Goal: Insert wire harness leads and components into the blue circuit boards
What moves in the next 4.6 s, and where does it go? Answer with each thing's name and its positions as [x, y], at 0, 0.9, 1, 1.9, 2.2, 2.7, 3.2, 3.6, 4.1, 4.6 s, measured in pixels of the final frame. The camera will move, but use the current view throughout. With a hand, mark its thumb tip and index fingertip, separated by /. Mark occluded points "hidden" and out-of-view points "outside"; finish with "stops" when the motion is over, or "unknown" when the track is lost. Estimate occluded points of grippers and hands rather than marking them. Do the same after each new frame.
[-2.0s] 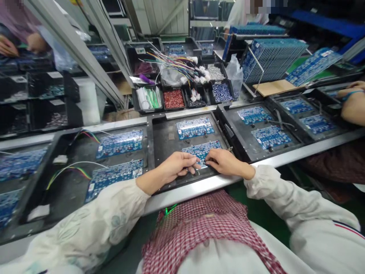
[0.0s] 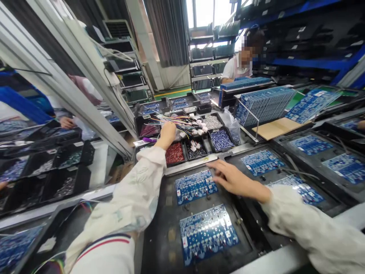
left hand: [174, 131]/[176, 130] [177, 133]/[177, 132] [178, 134]/[178, 131] [194, 175]/[191, 182] [191, 189]/[195, 186] [193, 188]/[194, 185] [196, 186]/[195, 185] [196, 184]/[197, 186] [195, 189]/[191, 190] [194, 194]/[194, 193]
right hand: [215, 181]/[205, 170] [191, 174]/[189, 173] [190, 174]/[189, 173] [191, 179]/[190, 179] [204, 173]/[209, 174] [204, 172]/[208, 172] [205, 173]/[208, 173] [197, 178]/[199, 178] [204, 175]/[204, 175] [205, 174]/[204, 174]

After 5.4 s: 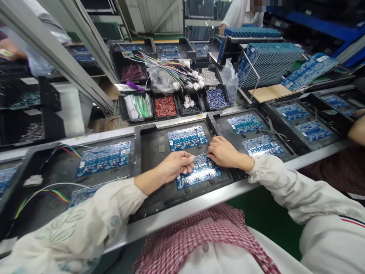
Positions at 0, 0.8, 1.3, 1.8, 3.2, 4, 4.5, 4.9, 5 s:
multicolored wire harness with white connector: hidden hidden hidden hidden [143, 121] [140, 129] [143, 128] [145, 127] [145, 125]
left hand: [197, 158]/[193, 160] [200, 162]/[199, 167] [189, 160]/[189, 162] [194, 137]/[194, 140] [150, 121]/[145, 121] [143, 126]/[138, 125] [145, 124]/[140, 123] [146, 123]/[142, 123] [148, 122]/[143, 122]
right hand: [207, 156]/[211, 155] [201, 162]/[203, 156] [207, 156]/[207, 155] [206, 150]/[202, 146] [161, 136]/[168, 140] [170, 136]/[169, 137] [170, 137]/[169, 138] [168, 143]/[170, 144] [163, 144]/[167, 147]

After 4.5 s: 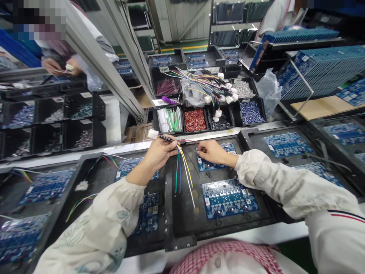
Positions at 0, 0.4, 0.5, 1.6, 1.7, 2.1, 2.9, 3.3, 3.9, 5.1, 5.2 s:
multicolored wire harness with white connector: [176, 144] [178, 143] [179, 142] [180, 140] [180, 140] [180, 141] [181, 141] [180, 139] [182, 141] stops
left hand: [181, 143]/[174, 140] [182, 141]/[176, 139] [183, 140]/[177, 138] [185, 140]/[180, 139] [185, 140]/[180, 139] [185, 140]/[180, 139] [185, 139]/[180, 138] [185, 138]/[180, 138] [187, 142]/[183, 141] stops
right hand: [199, 153]/[199, 153] [198, 160]/[200, 161] [195, 162]/[197, 165] [195, 151]/[195, 152] [195, 151]/[195, 152] [196, 151]/[196, 152] [207, 145]/[207, 146] [197, 162]/[199, 165] [196, 151]/[197, 152] [197, 159]/[199, 162] [195, 153]/[197, 156]

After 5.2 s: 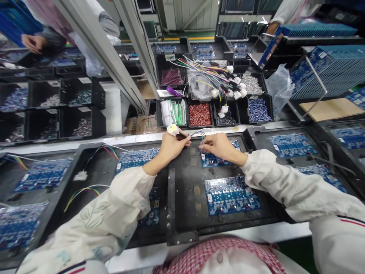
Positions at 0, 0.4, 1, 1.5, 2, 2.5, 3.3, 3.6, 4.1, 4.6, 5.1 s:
multicolored wire harness with white connector: [187, 136] [189, 137] [163, 140] stops
multicolored wire harness with white connector: hidden hidden hidden hidden [192, 154] [171, 178] [149, 182] [148, 183] [153, 179] [153, 179] [155, 182]
left hand: [192, 137]/[187, 137] [192, 139]/[189, 139] [203, 133]/[204, 137] [227, 96]/[225, 102] [195, 151]/[189, 149] [173, 179]/[167, 173] [147, 188]/[141, 180] [147, 187]/[142, 180] [154, 179]/[148, 178] [155, 179]/[149, 178] [154, 182]/[149, 181]
right hand: [200, 149]/[201, 152] [200, 148]/[201, 149] [231, 137]/[228, 132] [237, 132]/[233, 134] [204, 159]/[206, 163] [181, 188]/[184, 186] [175, 191]/[175, 191] [177, 198]/[177, 196] [187, 182]/[189, 183] [188, 186]/[192, 187] [175, 193]/[176, 193]

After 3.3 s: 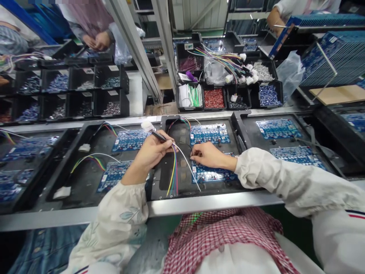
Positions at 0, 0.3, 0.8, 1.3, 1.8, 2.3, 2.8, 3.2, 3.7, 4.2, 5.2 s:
left hand: [175, 143]/[168, 140] [175, 142]/[168, 140] [178, 141]/[173, 141] [178, 142]/[173, 141] [178, 144]/[174, 143] [178, 144]/[174, 143] [178, 143]/[174, 143] [180, 145]/[175, 144] [179, 144]/[174, 143] [181, 148]/[178, 147] [183, 149]/[183, 151]
right hand: [193, 158]/[192, 159] [194, 164]/[194, 163] [203, 152]/[204, 153] [203, 156]/[207, 156] [192, 159]/[193, 160] [192, 159]/[194, 160] [191, 170]/[193, 170] [191, 162]/[192, 162] [190, 168]/[193, 169] [190, 159]/[190, 159] [189, 160]/[191, 161]

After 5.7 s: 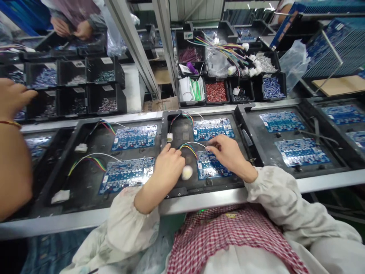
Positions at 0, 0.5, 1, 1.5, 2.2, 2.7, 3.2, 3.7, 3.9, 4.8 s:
multicolored wire harness with white connector: [186, 146] [158, 152] stops
black tray with two blue circuit boards: [205, 148] [207, 148] [175, 154] stops
black tray with two blue circuit boards: [285, 138] [285, 138] [283, 137] [264, 140] [259, 141] stops
left hand: [178, 159]/[180, 166] [193, 167]/[192, 150] [194, 58]/[192, 57] [189, 54]/[185, 50] [187, 78]/[190, 77] [168, 122]/[173, 124] [173, 126]/[172, 124] [172, 126]/[172, 124] [172, 127]/[173, 122] [156, 150]/[165, 147]
right hand: [204, 150]/[205, 148] [236, 150]/[235, 140] [251, 159]/[259, 167] [230, 164]/[239, 169] [227, 134]/[224, 134] [179, 128]/[179, 128] [176, 125]/[176, 126] [177, 125]/[176, 126] [177, 125]/[177, 127] [177, 132]/[177, 131]

